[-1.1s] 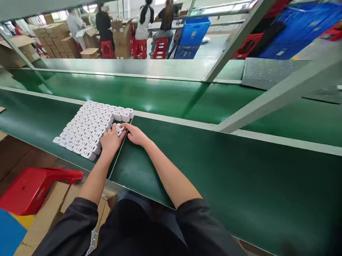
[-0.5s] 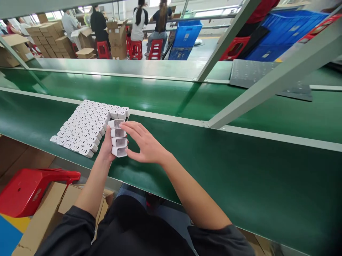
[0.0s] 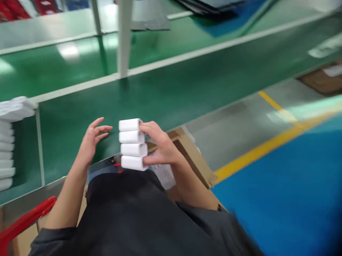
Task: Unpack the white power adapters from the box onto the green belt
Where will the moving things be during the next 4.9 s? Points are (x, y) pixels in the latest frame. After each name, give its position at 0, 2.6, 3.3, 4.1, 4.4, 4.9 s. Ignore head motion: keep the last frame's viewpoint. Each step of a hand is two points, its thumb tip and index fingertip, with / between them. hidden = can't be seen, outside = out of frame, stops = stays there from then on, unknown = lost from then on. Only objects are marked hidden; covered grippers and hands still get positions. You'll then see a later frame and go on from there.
row of white power adapters: hidden outside (12, 162) (17, 156) (12, 169) (80, 121)
left hand: (92, 128)/(104, 121) (13, 194)/outside (20, 172)/(7, 163) (19, 158)/(3, 158) outside/(7, 151) (67, 105)/(86, 108)

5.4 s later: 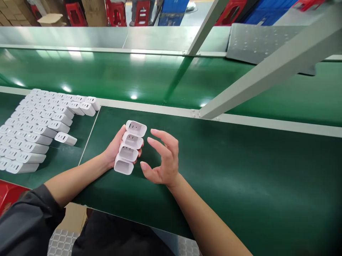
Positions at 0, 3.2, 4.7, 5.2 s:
left hand: (126, 125)/(141, 142) (146, 147)/(149, 127) unknown

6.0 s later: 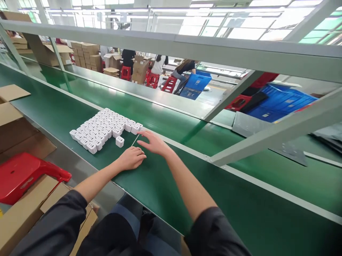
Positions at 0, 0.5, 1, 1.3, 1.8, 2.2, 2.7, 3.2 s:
row of white power adapters: hidden (118, 133) (121, 132) (126, 136) (128, 136) (128, 138) (155, 152) (211, 212)
left hand: (142, 158)/(144, 157) (118, 141)/(122, 137) (121, 139)/(124, 131) (128, 142)/(125, 130) (132, 138)/(125, 131) (132, 132)/(129, 132) (151, 137)/(161, 149) (169, 150)/(169, 156)
right hand: (140, 141)/(136, 134) (125, 136)/(119, 128) (127, 140)/(121, 132) (132, 143)/(127, 132) (135, 145)/(130, 134) (142, 140)/(138, 127) (154, 160)/(156, 143) (187, 196)/(178, 183)

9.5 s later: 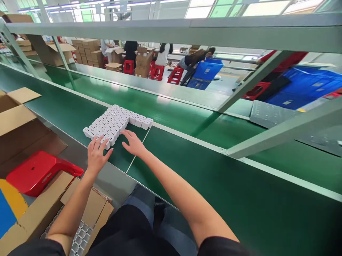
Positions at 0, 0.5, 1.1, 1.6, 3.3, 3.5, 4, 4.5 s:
row of white power adapters: (113, 139) (119, 137) (126, 139) (126, 140) outside outside outside outside
left hand: (111, 148)/(108, 140) (119, 146)/(119, 137) (129, 142)/(121, 133) (127, 141)/(121, 135) (264, 246)/(247, 223) (269, 246)/(252, 225) outside/(268, 243) outside
right hand: (124, 143)/(120, 134) (127, 145)/(118, 135) (133, 146)/(125, 136) (136, 147)/(130, 132) outside outside outside outside

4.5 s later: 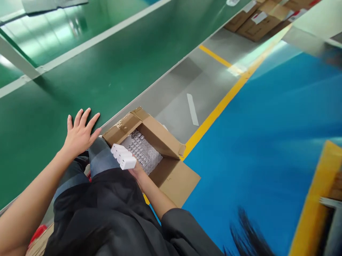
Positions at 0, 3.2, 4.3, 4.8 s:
left hand: (100, 128)/(99, 114) outside outside outside
right hand: (124, 151)/(121, 150) (16, 217)/(18, 220) outside outside

